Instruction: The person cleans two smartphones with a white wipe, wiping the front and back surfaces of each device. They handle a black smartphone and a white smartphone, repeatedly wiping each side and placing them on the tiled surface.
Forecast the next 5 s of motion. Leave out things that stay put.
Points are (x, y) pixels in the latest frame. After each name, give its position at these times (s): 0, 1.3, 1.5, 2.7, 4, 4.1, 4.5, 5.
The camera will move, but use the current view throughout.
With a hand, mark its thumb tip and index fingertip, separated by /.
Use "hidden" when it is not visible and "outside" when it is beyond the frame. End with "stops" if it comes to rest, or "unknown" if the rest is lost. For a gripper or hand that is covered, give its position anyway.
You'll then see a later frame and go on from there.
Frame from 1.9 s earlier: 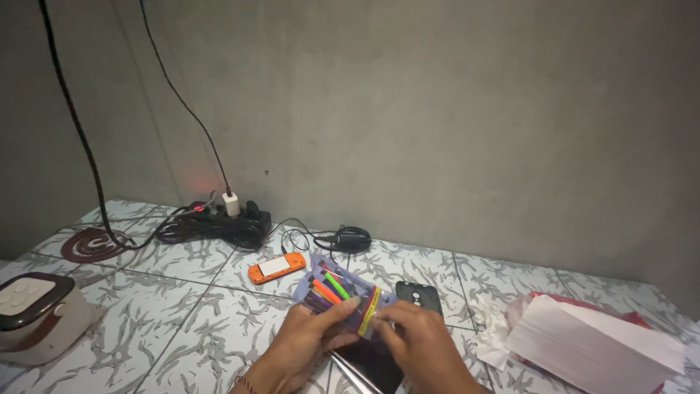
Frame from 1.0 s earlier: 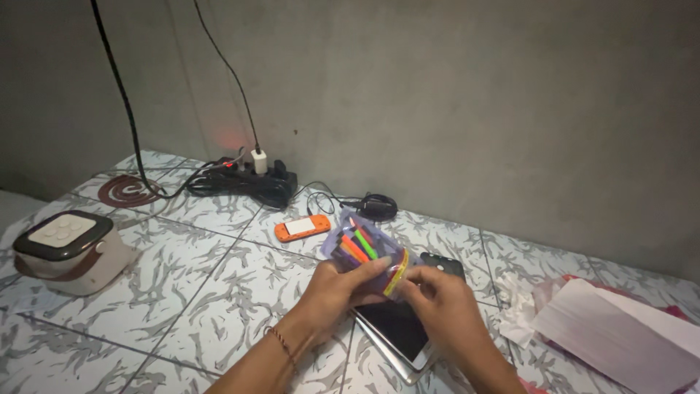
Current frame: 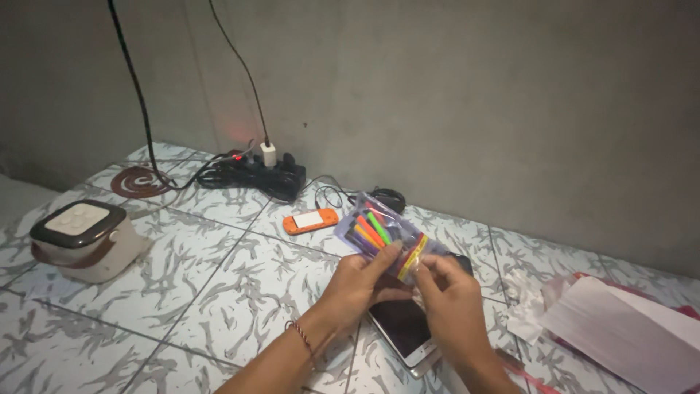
purple translucent tool pouch: (386, 238) (309, 250) stops
white smartphone: (401, 323) (401, 323) (401, 323) (401, 314) (394, 271) stops
left hand: (392, 246)/(412, 259) (351, 230)/(362, 251) (390, 256)/(393, 267) (392, 299)/(358, 270) (397, 244)/(409, 254) (396, 243)/(410, 250) (398, 245)/(404, 247) (398, 245)/(414, 244)
right hand: (416, 268)/(411, 263) (418, 272)/(408, 269) (423, 280)/(418, 278) (415, 305)/(415, 303) (441, 265)/(443, 254) (437, 265)/(438, 255) (435, 264)/(437, 256) (444, 262)/(448, 256)

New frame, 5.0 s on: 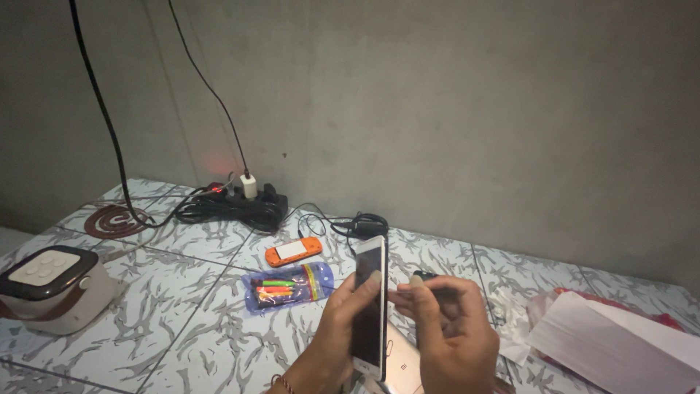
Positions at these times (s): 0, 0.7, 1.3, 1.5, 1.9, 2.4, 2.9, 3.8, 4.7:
white smartphone: (371, 308) (374, 311) (372, 304) (369, 305) (366, 300) (381, 313) stops
small thin metal tool: (392, 290) (394, 289) (397, 287) (397, 287) (392, 282) (415, 263) (406, 268) (398, 276) (399, 280)
left hand: (374, 277)/(391, 274) (379, 280)/(394, 276) (384, 286)/(383, 272) (384, 287)/(381, 272) (383, 289)/(373, 274) (393, 302)/(374, 259) (400, 304)/(379, 249) (411, 310)/(385, 263) (400, 297)/(383, 270)
right hand: (420, 292)/(424, 284) (424, 289)/(425, 286) (414, 289)/(422, 288) (418, 289)/(421, 286) (420, 287)/(419, 284) (451, 268)/(451, 266) (431, 275)/(430, 268) (427, 285)/(426, 278) (424, 281)/(427, 279)

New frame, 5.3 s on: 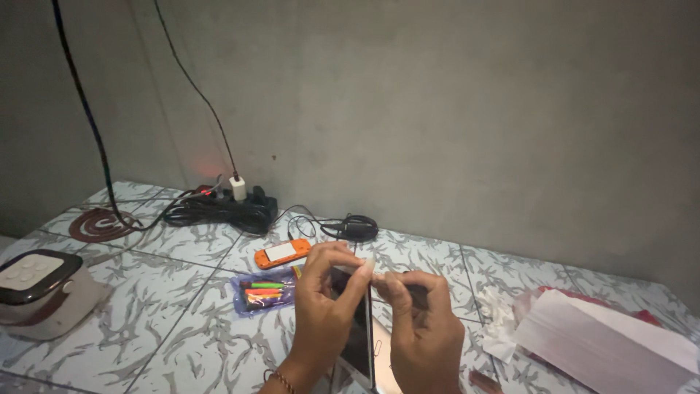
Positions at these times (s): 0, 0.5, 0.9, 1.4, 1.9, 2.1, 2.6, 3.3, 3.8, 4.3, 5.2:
white smartphone: (358, 325) (350, 322) (340, 332) (330, 349) (329, 352) (329, 354) (328, 373) (328, 372) (325, 375) stops
small thin metal tool: (374, 278) (364, 274) (344, 266) hidden hidden hidden hidden hidden hidden hidden (338, 331)
left hand: (367, 269)/(359, 268) (356, 257)/(352, 259) (333, 259)/(334, 264) (332, 283)/(335, 290) (329, 289)/(335, 295) (334, 293)/(340, 299) (335, 297)/(342, 304) (335, 299)/(341, 306) (334, 300)/(339, 307) (336, 309)/(342, 306) (337, 300)/(339, 312)
right hand: (395, 286)/(399, 281) (384, 274)/(385, 271) (352, 263)/(358, 263) (338, 274)/(343, 273) (334, 280)/(336, 283) (344, 283)/(345, 285) (343, 290)/(342, 294) (342, 298)/(343, 303) (341, 303)/(341, 310) (335, 313)/(342, 310) (333, 357)/(332, 358)

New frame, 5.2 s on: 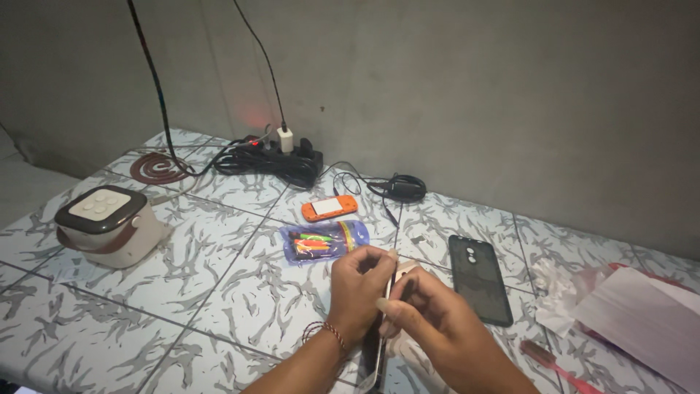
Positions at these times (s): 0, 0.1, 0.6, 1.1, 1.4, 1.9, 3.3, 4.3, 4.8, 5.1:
white smartphone: (380, 328) (380, 329) (380, 334) (379, 344) (382, 332) (380, 315) (459, 254) (430, 238) (420, 248) (406, 247)
left hand: (393, 255)/(393, 267) (393, 255)/(394, 268) (395, 255)/(397, 269) (401, 261)/(399, 269) (399, 260)/(399, 266) (383, 248)/(389, 258) (455, 315)/(444, 238) (429, 293)/(412, 224) (424, 278)/(426, 243) (426, 278)/(421, 242)
right hand: (393, 308)/(391, 310) (391, 311)/(391, 312) (386, 327)/(394, 322) (381, 328)/(393, 320) (403, 316)/(395, 314) (441, 313)/(467, 308) (478, 249)/(488, 214) (446, 293)/(458, 224) (431, 304)/(432, 254) (425, 303)/(433, 261)

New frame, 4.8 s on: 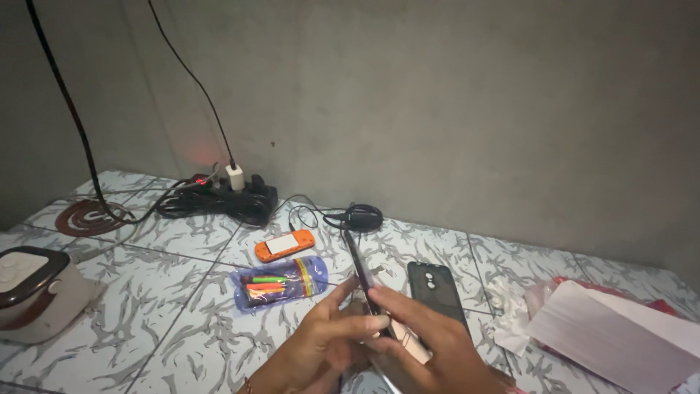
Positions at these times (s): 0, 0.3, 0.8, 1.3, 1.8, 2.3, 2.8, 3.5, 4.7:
white smartphone: (369, 287) (355, 287) (352, 280) (357, 276) (359, 290) (366, 300) (369, 301) (365, 308) (353, 308)
crumpled white wipe: (510, 315) (510, 315) (510, 315) (510, 315) (519, 300) (340, 331) (335, 315) (355, 333) (381, 295)
left hand: (372, 322)/(376, 279) (375, 320)/(371, 278) (353, 286)/(348, 274) (343, 278)/(351, 271) (336, 269)/(375, 271) (327, 274)/(381, 288) (336, 281)/(372, 286) (341, 287)/(373, 297) (331, 271)/(361, 275)
right hand: (384, 345)/(380, 293) (377, 345)/(382, 300) (387, 317)/(391, 290) (388, 314)/(383, 309) (520, 309)/(511, 286) (364, 364)/(353, 344) (361, 344)/(348, 332) (365, 332)/(362, 324) (387, 296)/(395, 294)

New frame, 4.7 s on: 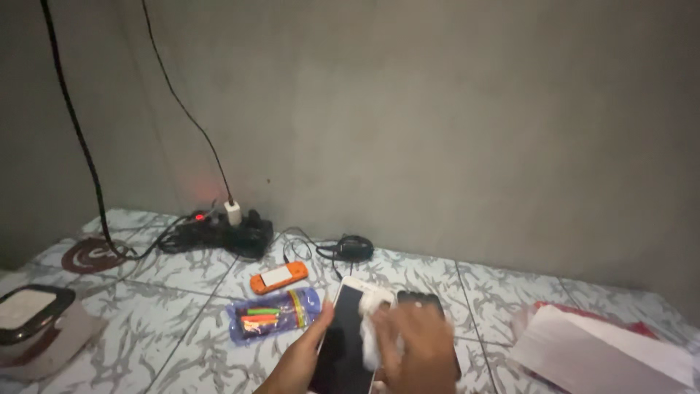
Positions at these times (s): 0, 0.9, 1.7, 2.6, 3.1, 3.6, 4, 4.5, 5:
white smartphone: (348, 337) (357, 344) (354, 331) (358, 328) (353, 331) (355, 337) (352, 336) (327, 325) (335, 336)
crumpled white wipe: (372, 323) (380, 300) (335, 351) (328, 359) (356, 357) (384, 294) (363, 321) (354, 357) (345, 332)
left hand: (327, 301)/(356, 305) (333, 308)/(359, 308) (320, 309)/(346, 306) (329, 303)/(361, 300) (323, 300)/(350, 298) (334, 315)/(359, 315) (333, 307)/(357, 303) (311, 296)/(323, 287) (322, 307)/(361, 311)
right hand: (379, 324)/(386, 322) (379, 313)/(384, 303) (338, 360)/(337, 354) (348, 350)/(346, 343) (375, 331)/(375, 324) (392, 309)/(389, 299) (371, 333)/(370, 319) (370, 357)/(373, 346) (354, 329)/(356, 319)

